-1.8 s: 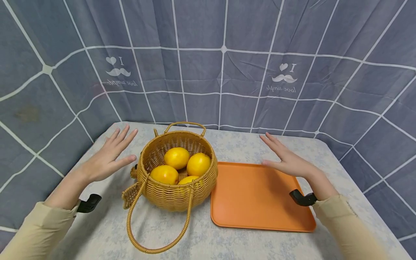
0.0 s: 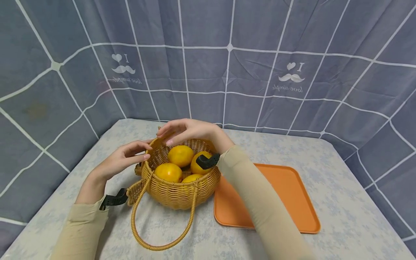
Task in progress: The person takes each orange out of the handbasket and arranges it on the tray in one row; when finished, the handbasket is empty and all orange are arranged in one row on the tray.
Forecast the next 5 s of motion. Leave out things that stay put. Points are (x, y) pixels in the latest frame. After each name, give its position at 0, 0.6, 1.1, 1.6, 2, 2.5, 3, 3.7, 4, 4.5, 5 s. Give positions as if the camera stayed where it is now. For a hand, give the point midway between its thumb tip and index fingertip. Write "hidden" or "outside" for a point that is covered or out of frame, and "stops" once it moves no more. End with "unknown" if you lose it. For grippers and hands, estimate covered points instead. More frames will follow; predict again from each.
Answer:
right hand: (161, 140) (159, 152) (160, 160) (161, 165) (162, 169) (162, 173) stops

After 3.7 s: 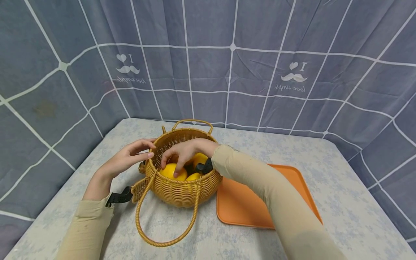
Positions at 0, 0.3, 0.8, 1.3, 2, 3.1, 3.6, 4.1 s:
yellow-orange round fruit: (173, 173) (173, 173) (173, 172) (173, 173) (172, 171) (173, 164) (184, 146) (221, 130)
right hand: (166, 173) (164, 172) (164, 173) (164, 173) (164, 172) (166, 161) (181, 140) (220, 125)

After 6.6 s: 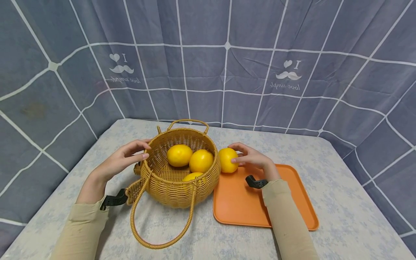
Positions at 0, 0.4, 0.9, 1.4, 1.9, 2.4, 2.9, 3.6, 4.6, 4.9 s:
right hand: (227, 155) (228, 155) (229, 156) (229, 155) (229, 155) (233, 147) (221, 123) (172, 125) (166, 150) (168, 153)

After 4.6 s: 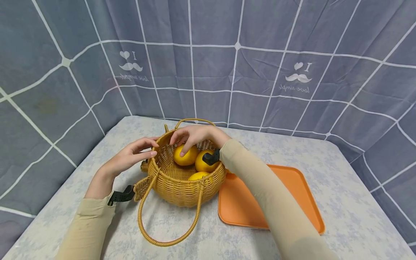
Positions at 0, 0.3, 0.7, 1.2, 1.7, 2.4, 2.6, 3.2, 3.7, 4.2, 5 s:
yellow-orange round fruit: (186, 155) (186, 155) (186, 156) (184, 159) (183, 162) (183, 166) (184, 166) (184, 167) (184, 167) (182, 168) (181, 169)
right hand: (173, 149) (176, 152) (178, 155) (179, 156) (178, 158) (179, 163) stops

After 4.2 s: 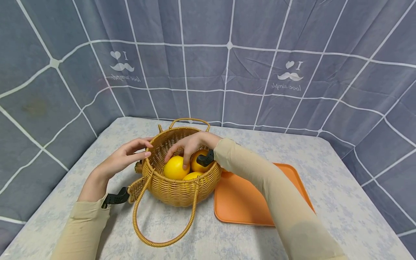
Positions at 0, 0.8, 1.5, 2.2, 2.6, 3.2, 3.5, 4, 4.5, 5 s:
yellow-orange round fruit: (176, 168) (175, 169) (176, 169) (174, 164) (175, 149) (201, 124) (218, 121) (245, 132) (257, 146) (256, 152)
right hand: (171, 166) (171, 166) (171, 169) (169, 160) (172, 144) (201, 120) (220, 119) (247, 132) (257, 142) (255, 150)

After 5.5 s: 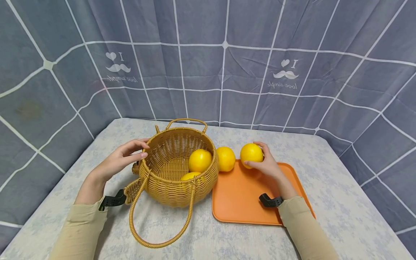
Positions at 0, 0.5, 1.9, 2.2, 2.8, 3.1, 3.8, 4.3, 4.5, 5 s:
right hand: (249, 151) (247, 155) (243, 157) (243, 156) (245, 156) (245, 156) (250, 149) (232, 137) (220, 134) (186, 140)

